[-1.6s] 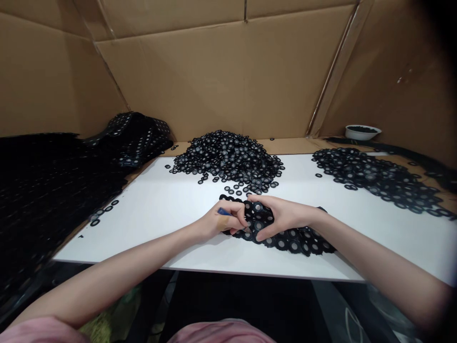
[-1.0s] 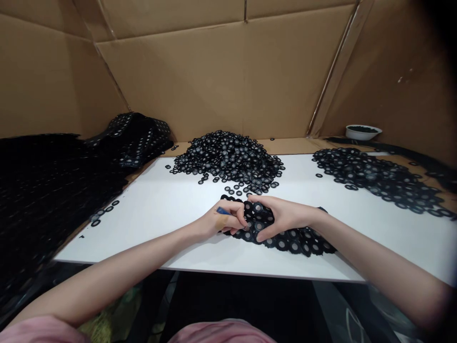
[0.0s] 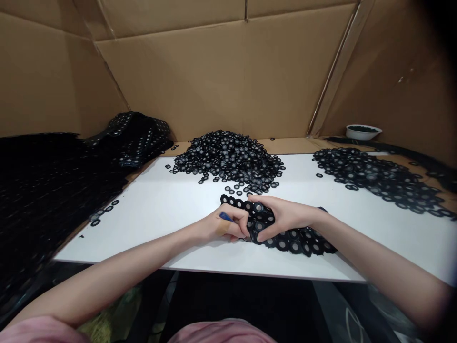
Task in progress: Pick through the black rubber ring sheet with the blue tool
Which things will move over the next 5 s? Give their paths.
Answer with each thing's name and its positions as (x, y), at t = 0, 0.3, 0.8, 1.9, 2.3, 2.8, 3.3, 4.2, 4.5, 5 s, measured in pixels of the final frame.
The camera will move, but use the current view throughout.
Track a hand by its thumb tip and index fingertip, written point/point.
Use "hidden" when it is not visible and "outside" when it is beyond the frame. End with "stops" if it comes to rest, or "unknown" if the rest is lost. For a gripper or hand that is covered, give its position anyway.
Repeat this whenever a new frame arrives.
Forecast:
blue blade tool: (226, 217) (223, 209) (224, 212) (231, 222) (233, 225) (232, 224) (231, 223) (229, 216) (226, 209) (229, 212)
left hand: (244, 236)/(246, 237) (243, 227)/(241, 225) (244, 232)/(243, 231) (250, 235)/(250, 239) (252, 238)/(250, 242) (253, 239)/(250, 241) (252, 237)/(250, 239) (250, 231)/(247, 230) (247, 224)/(244, 223) (250, 222)/(249, 224)
right hand: (260, 242)/(244, 203) (260, 243)/(243, 204) (268, 246)/(249, 208) (267, 244)/(254, 215) (268, 243)/(251, 211) (267, 244)/(251, 211) (267, 243)/(250, 210) (265, 240)/(253, 213) (255, 211)/(259, 213) (265, 230)/(252, 205)

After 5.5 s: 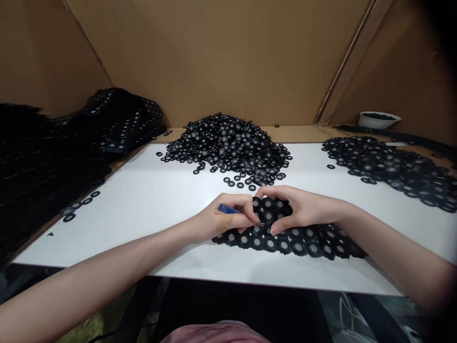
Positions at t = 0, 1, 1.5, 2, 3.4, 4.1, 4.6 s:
blue blade tool: (228, 210) (219, 195) (224, 196) (216, 193) stops
left hand: (254, 223)/(253, 225) (241, 201)/(240, 204) (243, 206)/(243, 211) (241, 201)/(239, 204) stops
right hand: (272, 235)/(252, 200) (253, 202)/(252, 204) (254, 202)/(252, 204) (253, 213)/(250, 203) (261, 213)/(249, 203) (264, 215)/(250, 204) (255, 205)/(249, 203)

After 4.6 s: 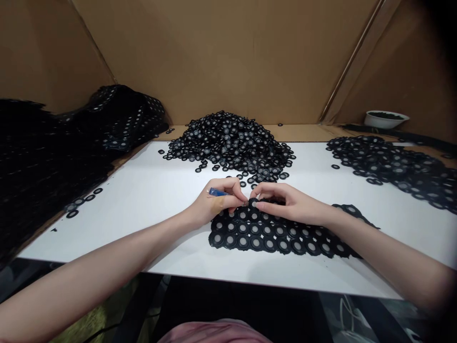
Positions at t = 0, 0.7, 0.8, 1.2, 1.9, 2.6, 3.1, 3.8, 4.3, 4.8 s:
blue blade tool: (218, 192) (230, 209) stops
left hand: (244, 202)/(242, 204) (256, 214)/(254, 220) stops
right hand: (258, 204)/(251, 202) (256, 198)/(252, 207) (256, 198)/(252, 208) (256, 196)/(253, 208) (255, 197)/(253, 208) (256, 196)/(254, 208) (266, 216)/(251, 204) stops

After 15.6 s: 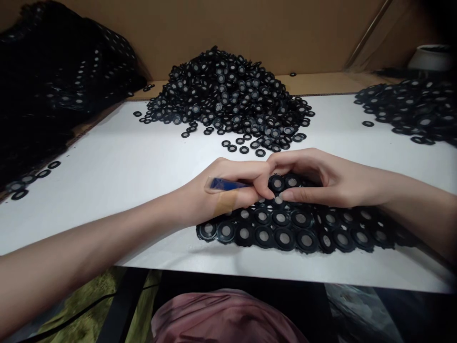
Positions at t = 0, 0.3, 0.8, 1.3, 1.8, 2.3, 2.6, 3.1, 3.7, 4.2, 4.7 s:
blue blade tool: (228, 185) (229, 185) (224, 180) (225, 182) (217, 173) (213, 170) (214, 173) (220, 175) (221, 176) (223, 177) (229, 195)
left hand: (257, 197)/(264, 205) (257, 198)/(266, 206) (261, 194)/(262, 202) (263, 195)/(267, 201) (257, 190)/(255, 194) (253, 192)/(249, 193) (258, 193)/(252, 194) (268, 191)/(259, 194) (268, 196)/(263, 197) (269, 195)/(266, 198) (265, 204)/(270, 208)
right hand: (278, 200)/(261, 187) (279, 202)/(260, 186) (279, 200)/(259, 185) (280, 199)/(260, 186) (279, 189)/(258, 183) (278, 187)/(258, 181) (280, 194)/(258, 181) (283, 205)/(256, 184) (284, 206)/(256, 184) (282, 204)/(257, 184) (283, 209)/(259, 185)

